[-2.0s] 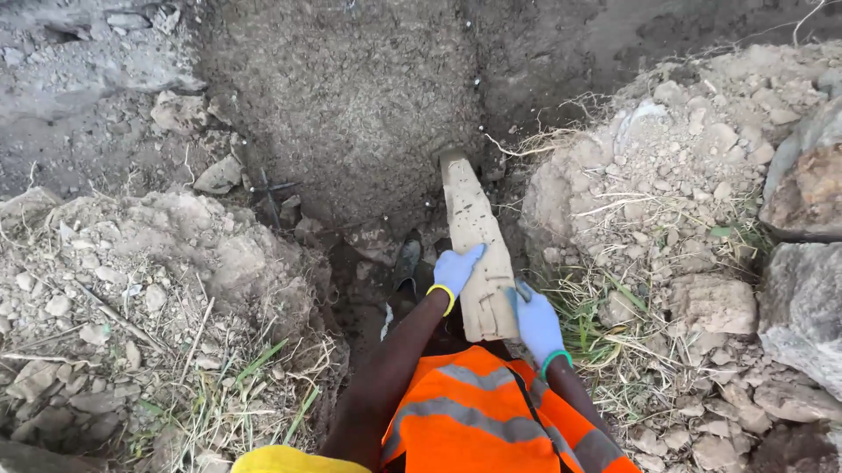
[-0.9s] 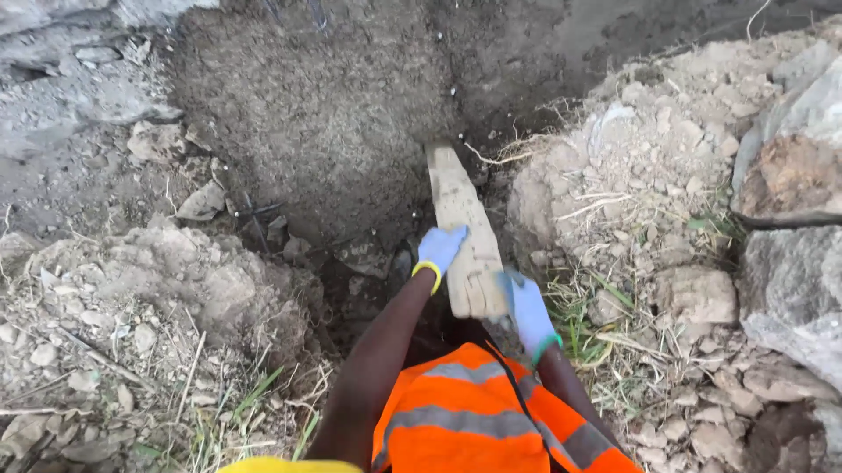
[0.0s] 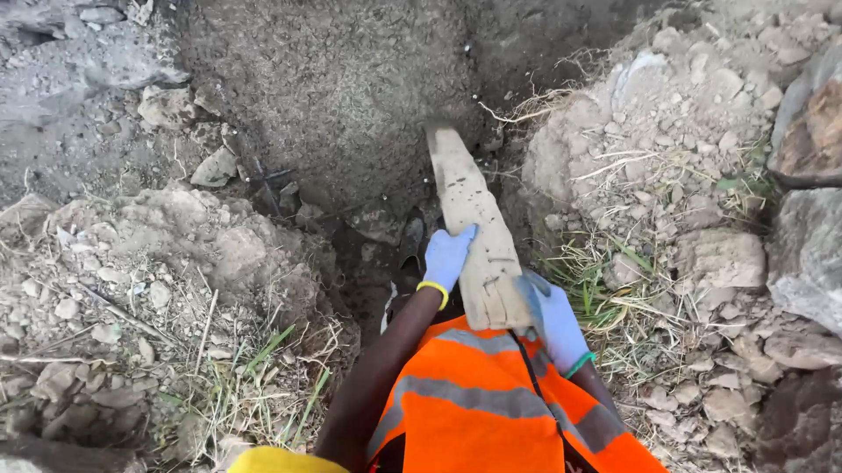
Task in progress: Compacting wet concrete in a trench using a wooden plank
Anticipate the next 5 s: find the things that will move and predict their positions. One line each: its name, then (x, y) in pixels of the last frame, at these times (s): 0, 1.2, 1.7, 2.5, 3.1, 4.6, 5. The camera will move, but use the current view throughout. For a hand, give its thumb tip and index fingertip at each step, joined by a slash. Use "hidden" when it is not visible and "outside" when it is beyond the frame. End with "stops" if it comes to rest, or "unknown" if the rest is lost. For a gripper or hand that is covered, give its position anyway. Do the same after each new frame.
tapered wooden plank: (476, 223) (475, 239) (494, 235) (455, 238) (457, 239) (485, 210) (435, 221)
left hand: (481, 229)/(459, 244) (485, 232)/(465, 247) (500, 236)/(479, 247) (459, 240)/(441, 256) (456, 234)/(439, 248) (496, 162)/(491, 178) (444, 188)/(447, 209)
right hand: (516, 279)/(507, 280) (523, 279)/(511, 292) (530, 279)/(520, 294) (487, 281)/(485, 275) (494, 274)/(490, 272) (518, 251)/(535, 228) (472, 273)/(481, 238)

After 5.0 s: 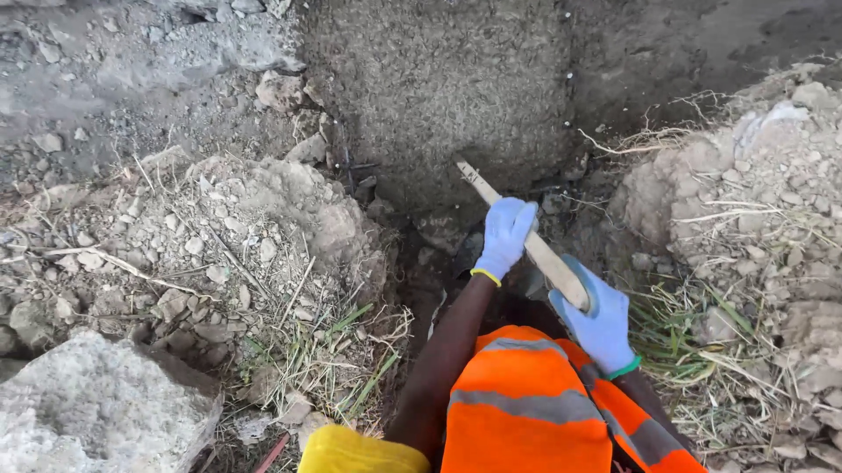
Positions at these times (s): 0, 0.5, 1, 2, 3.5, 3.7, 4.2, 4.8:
tapered wooden plank: (521, 233) (497, 240) (487, 239) (482, 212) (512, 259) (548, 238) (516, 245) (492, 242)
left hand: (536, 203)/(532, 224) (523, 218)/(509, 223) (513, 211)/(507, 221) (512, 222)/(503, 225) (544, 231)/(534, 235) (586, 220)/(566, 238) (558, 246)/(539, 256) (521, 238)/(508, 258)
right hand: (552, 289)/(567, 257) (535, 287)/(548, 263) (529, 270)/(543, 248) (483, 246)/(488, 219) (564, 300)/(577, 274) (586, 295)/(612, 266) (550, 311)/(557, 292) (522, 306)/(528, 272)

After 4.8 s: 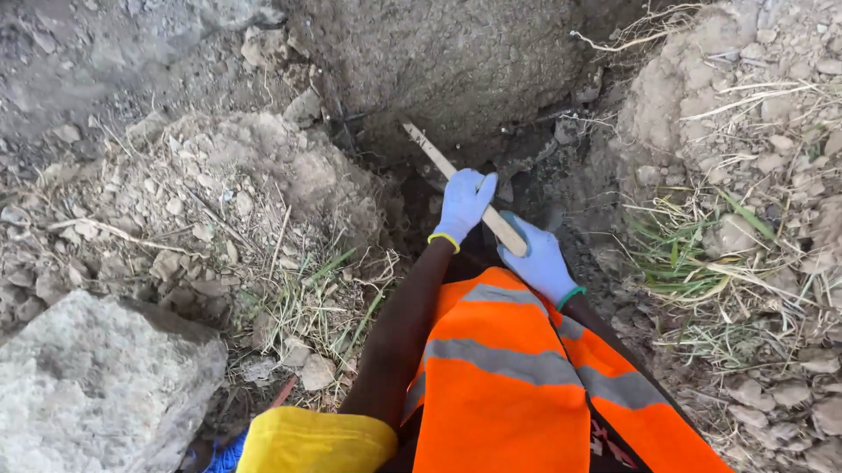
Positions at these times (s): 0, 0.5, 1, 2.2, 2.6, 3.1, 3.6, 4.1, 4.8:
tapered wooden plank: (463, 187) (471, 202) (490, 96) (442, 168) (431, 195) (560, 199) (547, 193) (508, 189) (497, 181)
left hand: (495, 179)/(484, 202) (510, 167)/(497, 187) (544, 92)/(527, 114) (490, 174)/(472, 193) (465, 188)/(455, 205) (611, 173)/(574, 187) (589, 168)/(558, 188) (540, 167)/(517, 184) (533, 136)/(518, 163)
right hand: (500, 252)/(504, 215) (510, 227)/(522, 206) (525, 169)/(542, 139) (488, 252)/(497, 208) (476, 245)/(480, 215) (604, 266)/(617, 260) (581, 264)/(594, 265) (536, 260)/(555, 232) (552, 218)/(562, 200)

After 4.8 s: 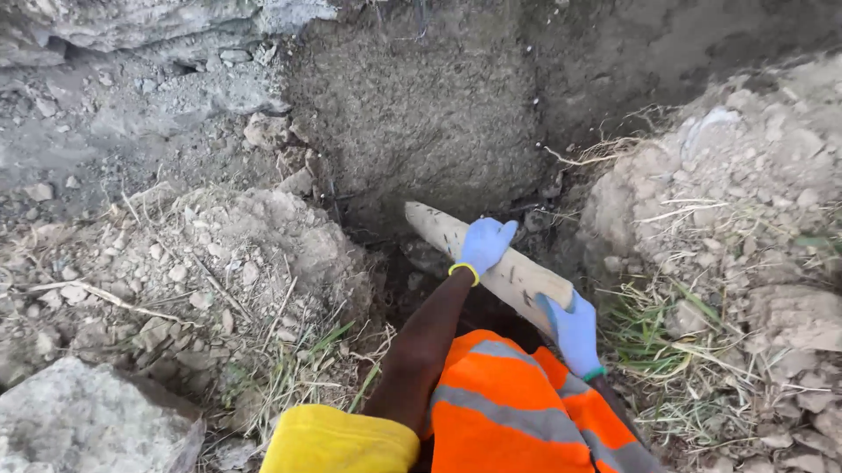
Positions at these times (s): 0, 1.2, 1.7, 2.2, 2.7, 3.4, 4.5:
tapered wooden plank: (488, 260) (508, 220) (486, 234) (461, 254) (439, 264) (563, 261) (495, 268)
left hand: (518, 223)/(504, 245) (535, 202)/(516, 228) (511, 214)/(495, 240) (479, 229)/(463, 254) (441, 237)/(435, 263) (593, 237)/(568, 252) (518, 240)/(503, 258)
right hand: (540, 295)/(547, 280) (528, 301)/(541, 267) (512, 315)/(523, 276) (490, 328)/(496, 289) (469, 326)/(468, 288) (589, 326)/(603, 316) (529, 330)/(539, 310)

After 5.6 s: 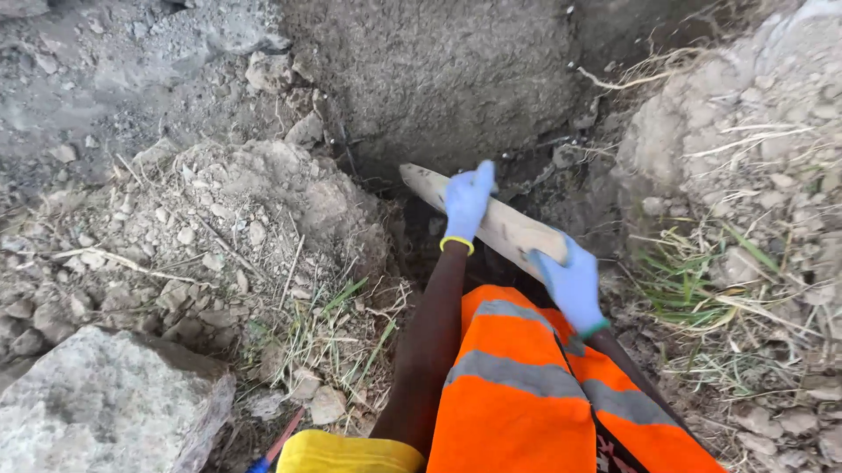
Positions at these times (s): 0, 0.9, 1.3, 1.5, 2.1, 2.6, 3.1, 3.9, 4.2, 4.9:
tapered wooden plank: (485, 217) (453, 222) (490, 211) (552, 214) (538, 209) (495, 229) (488, 228) (559, 197) (526, 195) (476, 223)
left hand: (494, 170)/(495, 196) (476, 190)/(464, 204) (520, 175)/(510, 183) (594, 179)/(571, 196) (574, 198)/(558, 202) (530, 199)/(509, 218) (514, 202)/(497, 218) (584, 156)/(567, 187) (546, 171)/(537, 201) (496, 190)/(486, 214)
right hand: (533, 252)/(544, 228) (508, 261)/(516, 239) (533, 236)/(546, 224) (600, 258)/(617, 251) (574, 272)/(585, 274) (544, 287)/(555, 273) (523, 281)/(538, 258) (575, 261)/(600, 237) (531, 275)/(554, 241) (508, 286)/(516, 243)

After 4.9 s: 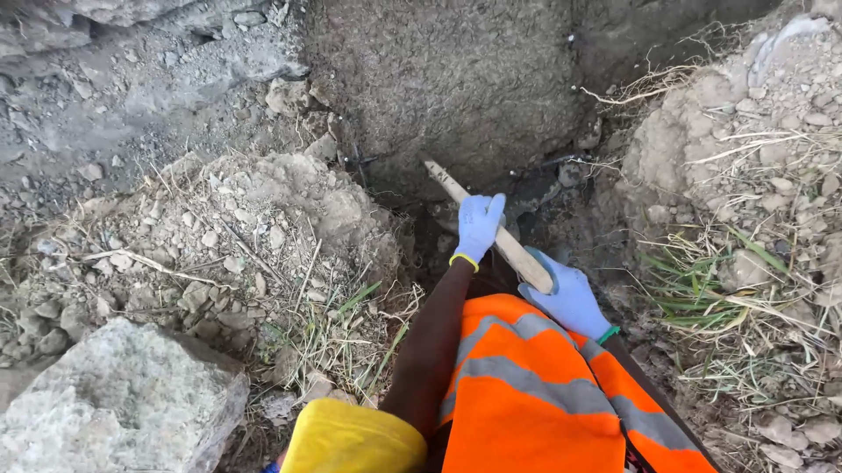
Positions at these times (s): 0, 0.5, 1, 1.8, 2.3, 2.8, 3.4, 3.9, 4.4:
tapered wooden plank: (489, 226) (475, 221) (531, 214) (530, 157) (515, 173) (506, 188) (472, 200) (467, 217) (481, 218)
left hand: (508, 194)/(499, 219) (481, 191)/(485, 219) (560, 168)/(547, 196) (566, 146)/(547, 171) (559, 186)/(537, 195) (540, 187)/(521, 194) (502, 196)/(485, 207) (488, 199)/(477, 222) (495, 173)/(496, 201)
right hand: (521, 287)/(528, 245) (515, 274)/(514, 239) (575, 244)/(589, 223) (559, 242)/(571, 211) (533, 265)/(553, 234) (530, 272)/(548, 235) (514, 278)/(516, 238) (504, 286)/(505, 249) (520, 251)/(530, 230)

